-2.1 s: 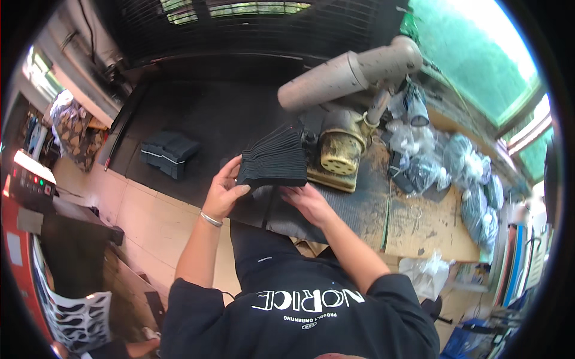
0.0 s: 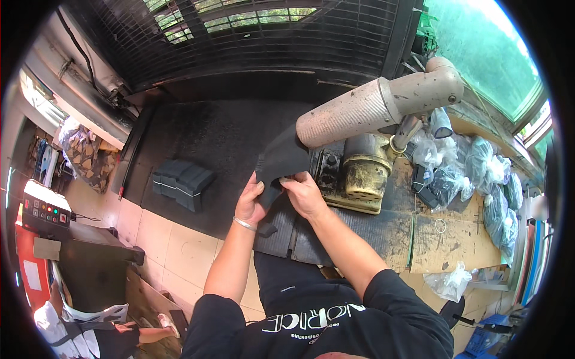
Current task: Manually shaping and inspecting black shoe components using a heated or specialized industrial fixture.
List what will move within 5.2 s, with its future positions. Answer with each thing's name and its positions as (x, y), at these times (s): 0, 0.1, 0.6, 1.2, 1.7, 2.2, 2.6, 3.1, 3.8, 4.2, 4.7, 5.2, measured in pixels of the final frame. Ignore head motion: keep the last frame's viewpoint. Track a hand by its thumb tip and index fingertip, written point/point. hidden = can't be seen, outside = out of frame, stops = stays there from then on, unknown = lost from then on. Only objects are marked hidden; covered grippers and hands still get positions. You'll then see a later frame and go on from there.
fanned stack of black curved shoe pieces: (281, 162) (282, 163) (284, 166) (279, 164) (318, 200) (327, 223) (328, 224) (336, 231) (343, 231) (351, 225) (336, 227) (299, 205)
left hand: (262, 184)/(266, 164) (262, 187)/(267, 166) (264, 193)/(269, 173) (260, 190)/(267, 173) (301, 226)/(297, 205) (334, 241)/(335, 222) (336, 242)/(337, 226) (334, 243)/(334, 231) (335, 244)/(337, 217) (344, 240)/(348, 212) (324, 261)/(319, 238) (316, 225)/(313, 205)
right hand: (282, 182)/(280, 166) (284, 183)/(281, 170) (285, 190)/(284, 173) (282, 184)/(279, 161) (307, 222)/(302, 212) (343, 240)/(338, 215) (341, 240)/(343, 211) (356, 247)/(355, 225) (355, 243)/(358, 225) (359, 235)/(366, 210) (353, 239)/(356, 222) (321, 220)/(330, 201)

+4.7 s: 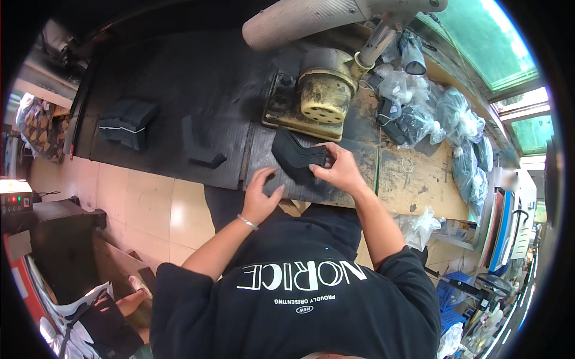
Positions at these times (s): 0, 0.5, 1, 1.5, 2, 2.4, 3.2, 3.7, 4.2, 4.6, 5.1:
fanned stack of black curved shoe pieces: (295, 154) (250, 125) (250, 72) (259, 56) (263, 65) (273, 72) (271, 90) (264, 73) (247, 50) (258, 68) (262, 84)
left hand: (282, 194)/(276, 167) (271, 147)/(267, 126) (255, 90)/(263, 84) (273, 63)/(278, 49) (274, 73)/(282, 64) (275, 85)/(285, 77) (274, 109)/(275, 91) (269, 83)/(273, 73) (263, 62)/(267, 48) (265, 82)/(268, 67) (266, 101)/(268, 85)
right hand: (314, 168)/(317, 150) (276, 141)/(287, 121) (303, 169)/(310, 147) (309, 179)/(305, 170) stops

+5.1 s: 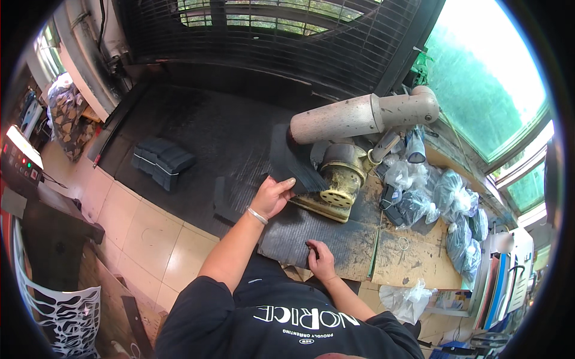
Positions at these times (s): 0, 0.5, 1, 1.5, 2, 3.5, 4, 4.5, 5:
fanned stack of black curved shoe pieces: (289, 165) (287, 165) (282, 144) (282, 142) (284, 163) (279, 151) (284, 176) (285, 160) (280, 136)
left hand: (291, 180)/(293, 166) (288, 181)/(291, 168) (288, 157)/(293, 148) (287, 156)/(291, 143) (283, 179)/(287, 165) (279, 164)/(285, 155) (282, 192)/(288, 179) (279, 170)/(282, 155) (275, 142)/(280, 125)
right hand: (314, 250)/(311, 243) (314, 250)/(311, 242) (313, 251)/(310, 243) (313, 251)/(310, 243) (313, 250)/(310, 242) (313, 251)/(310, 243) (295, 236)/(317, 210) (300, 178)/(307, 169) (300, 158)/(305, 154)

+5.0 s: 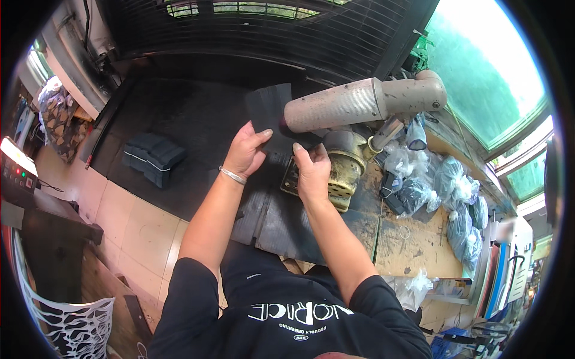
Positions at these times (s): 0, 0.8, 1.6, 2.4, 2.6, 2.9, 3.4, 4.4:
fanned stack of black curved shoe pieces: (274, 124) (279, 159) (272, 123) (273, 150) (274, 156) (276, 164) (280, 154) (297, 217)
left hand: (269, 131)/(274, 113) (269, 165)/(274, 145) (262, 128)/(266, 110) (260, 157)/(263, 135) (261, 162)/(263, 140) (264, 171)/(267, 148) (268, 158)/(272, 137) (289, 226)/(296, 203)
right hand: (296, 146)/(302, 142) (295, 183)/(305, 169) (288, 145)/(295, 140) (286, 176)/(295, 165) (287, 182)/(295, 170) (286, 191)/(298, 175) (290, 179)/(301, 166) (315, 235)/(321, 214)

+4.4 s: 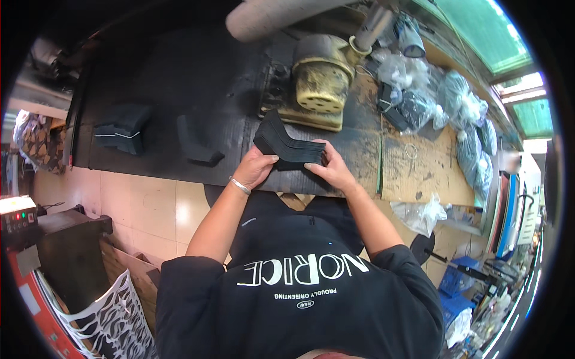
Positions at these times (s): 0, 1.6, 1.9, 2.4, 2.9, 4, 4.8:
fanned stack of black curved shoe pieces: (284, 147) (284, 147) (287, 152) (210, 53) (223, 22) (199, 36) (220, 30)
left hand: (277, 159)/(280, 131) (282, 161)/(278, 143) (275, 165)/(270, 145) (203, 74)/(188, 64) (224, 43)/(210, 27) (191, 61)/(174, 44) (227, 47)/(212, 32)
right hand: (309, 165)/(312, 139) (288, 173)/(297, 138) (308, 180)/(322, 148) (288, 177)/(289, 152) unknown

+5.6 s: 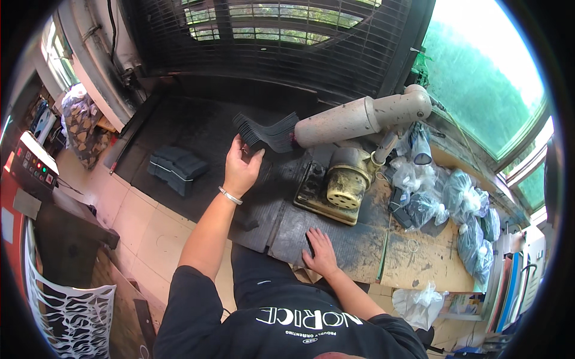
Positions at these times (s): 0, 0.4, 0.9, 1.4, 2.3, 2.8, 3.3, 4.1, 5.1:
fanned stack of black curved shoe pieces: (270, 135) (280, 138) (286, 136) (275, 141) (290, 140) (278, 145) (286, 151) (277, 152) (272, 136)
left hand: (262, 153)/(249, 135) (275, 152)/(268, 134) (289, 150)/(283, 132) (270, 158)/(261, 141) (291, 153)/(285, 132) (273, 162)/(267, 142) (276, 164)/(269, 142) (266, 166)/(262, 144) (265, 153)/(255, 137)

